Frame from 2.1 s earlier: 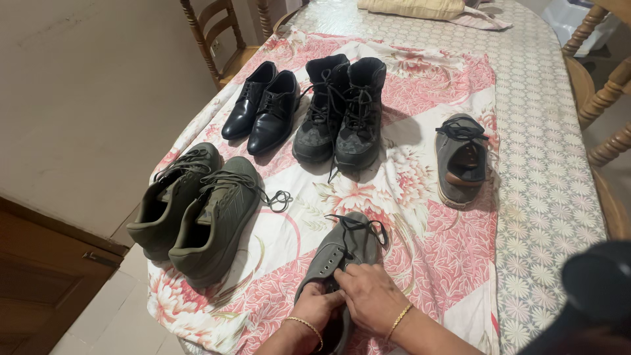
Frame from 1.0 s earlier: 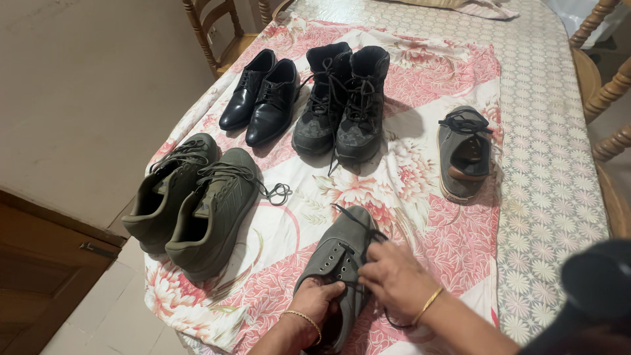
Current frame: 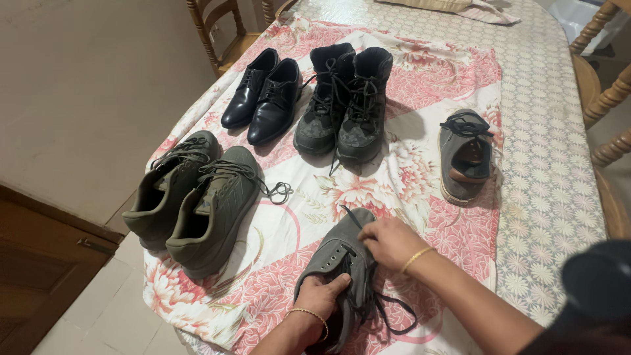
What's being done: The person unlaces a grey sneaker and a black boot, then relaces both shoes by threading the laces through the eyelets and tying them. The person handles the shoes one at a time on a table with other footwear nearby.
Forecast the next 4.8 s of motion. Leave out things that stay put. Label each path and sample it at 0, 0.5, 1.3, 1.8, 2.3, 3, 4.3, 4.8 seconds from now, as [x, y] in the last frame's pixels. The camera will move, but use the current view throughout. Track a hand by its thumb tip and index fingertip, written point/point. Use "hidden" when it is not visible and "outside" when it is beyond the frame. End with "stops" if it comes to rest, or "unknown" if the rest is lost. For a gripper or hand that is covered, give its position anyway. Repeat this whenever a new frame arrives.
left hand: [346, 275]/[350, 276] [343, 272]/[349, 276] [345, 274]/[349, 278] [347, 274]/[352, 278] [345, 273]/[349, 275] [335, 265]/[338, 282] [336, 266]/[342, 284] [336, 266]/[342, 285]
right hand: [366, 243]/[360, 239] [350, 247]/[351, 243] [352, 247]/[355, 244] [358, 247]/[363, 246] [351, 250]/[349, 241] [352, 239]/[355, 245] [346, 240]/[341, 231] [349, 231]/[350, 231]

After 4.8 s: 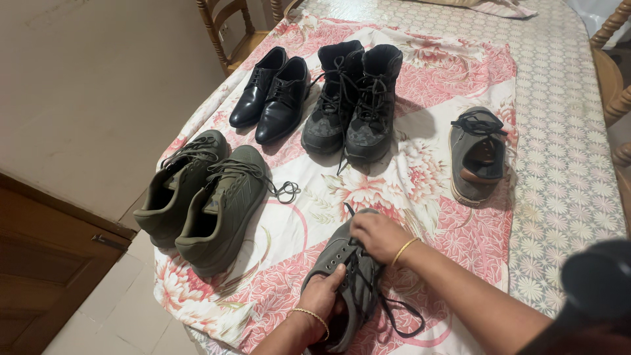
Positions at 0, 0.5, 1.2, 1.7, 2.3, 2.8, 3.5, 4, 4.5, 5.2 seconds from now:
black sneaker shoelace: [376, 291] [372, 283] [367, 267] [365, 268] [365, 255] [366, 254] [364, 259] [367, 249] [363, 264] [367, 253]
right hand: [355, 231]/[356, 230] [357, 224]/[347, 214] [362, 220]/[362, 219] [364, 231]/[343, 214] [370, 210]/[368, 208] [383, 213]/[372, 195] [359, 220]/[361, 220] [383, 208]/[379, 201] [350, 243]/[351, 241] [369, 207]/[369, 209]

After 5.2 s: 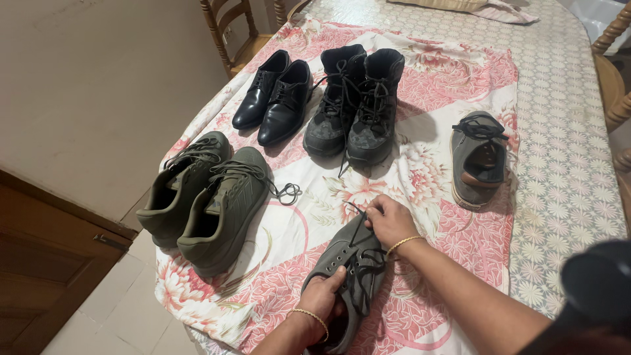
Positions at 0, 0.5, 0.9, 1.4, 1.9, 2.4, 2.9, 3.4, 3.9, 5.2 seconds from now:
black sneaker shoelace: [367, 256] [364, 269] [365, 265] [371, 257] [368, 258] [369, 252] [382, 233] [385, 245] [415, 242] [421, 245]
right hand: [369, 210]/[370, 212] [358, 253]/[340, 245] [352, 242]/[357, 240] [374, 208]/[374, 212] [375, 220]/[366, 208] [372, 255]/[366, 243] [379, 259]/[379, 256] [426, 233]/[421, 238] [474, 206]/[472, 210] [355, 312]/[351, 315]

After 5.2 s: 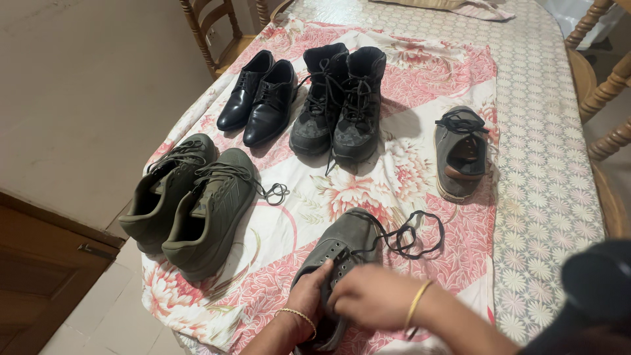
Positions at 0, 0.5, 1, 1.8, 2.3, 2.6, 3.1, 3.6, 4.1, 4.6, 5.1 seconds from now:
black sneaker shoelace: [406, 238] [412, 233] [415, 225] [407, 234] [417, 229] [417, 231] [398, 235] [391, 237] [389, 251] [388, 294] [424, 277]
left hand: [327, 262]/[344, 275] [331, 268]/[335, 284] [325, 277]/[337, 286] [331, 270]/[342, 282] [331, 269]/[343, 280] [333, 269]/[338, 282] [333, 269]/[337, 282] [332, 269]/[338, 281] [339, 275]/[342, 282] [334, 271]/[335, 284] [329, 262]/[335, 280]
right hand: [343, 307]/[339, 311] [356, 256]/[350, 247] [368, 232]/[369, 232] [445, 202]/[445, 200] [358, 257]/[352, 243] [356, 253]/[360, 249] [408, 203]/[407, 208] [391, 249]/[392, 222] [408, 256]/[395, 253] [396, 315]/[379, 292] [353, 285]/[376, 274]

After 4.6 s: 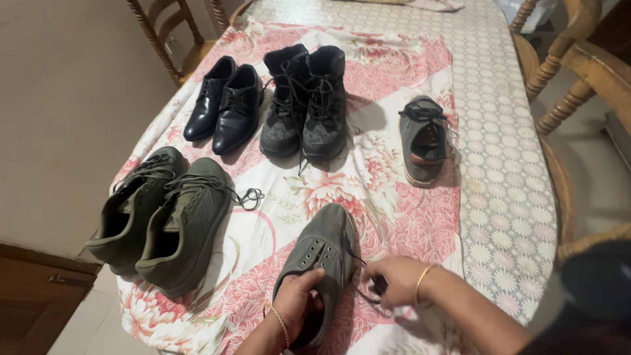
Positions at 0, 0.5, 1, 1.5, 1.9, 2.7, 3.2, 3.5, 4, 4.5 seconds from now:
grey canvas sneaker: [317, 268] [321, 275] [328, 274] [334, 269] [339, 259] [337, 253] [344, 254] stops
black sneaker shoelace: [373, 283] [403, 262] [403, 262] [403, 262] [403, 262] [403, 262] [396, 252] [392, 228] [375, 202] [378, 190]
left hand: [320, 269]/[323, 282] [314, 262]/[322, 278] [315, 264]/[332, 272] [333, 263]/[342, 279] [330, 289]/[322, 291] [324, 255]/[330, 263] [355, 257]/[347, 242] [387, 264]/[391, 248] [340, 211]/[340, 209] [334, 182]/[330, 184]
right hand: [384, 303]/[366, 282] [340, 280]/[361, 266] [327, 304]/[356, 267] [338, 291]/[352, 243] [358, 273]/[362, 235] [374, 288]/[367, 234] [397, 259]/[387, 262] [383, 231]/[375, 230] [408, 211]/[395, 207] [364, 195]/[349, 192]

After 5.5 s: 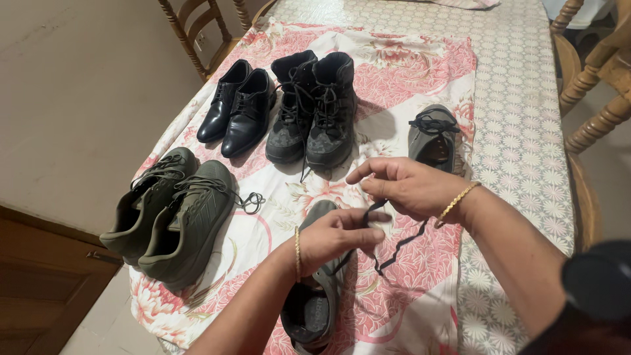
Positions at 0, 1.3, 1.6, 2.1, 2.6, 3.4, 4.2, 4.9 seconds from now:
grey canvas sneaker: [314, 278] [314, 278] [314, 278] [314, 278] [314, 278] [314, 278] [320, 262] [379, 159]
black sneaker shoelace: [380, 222] [352, 244] [321, 203] [320, 241] [327, 223] [399, 255] [399, 186] [435, 162]
left hand: [382, 235]/[393, 221] [370, 198]/[377, 193] [290, 185]/[294, 180] [327, 249]/[334, 206] [316, 233]/[316, 227] [370, 260]/[378, 231] [343, 296]/[317, 310] [394, 181]/[382, 186]
right hand: [359, 187]/[349, 187] [329, 237]/[315, 176] [338, 216]/[335, 225] [311, 212]/[309, 224] [346, 212]/[337, 203] [362, 255]/[344, 246] [408, 175]/[425, 145] [437, 181]/[444, 177]

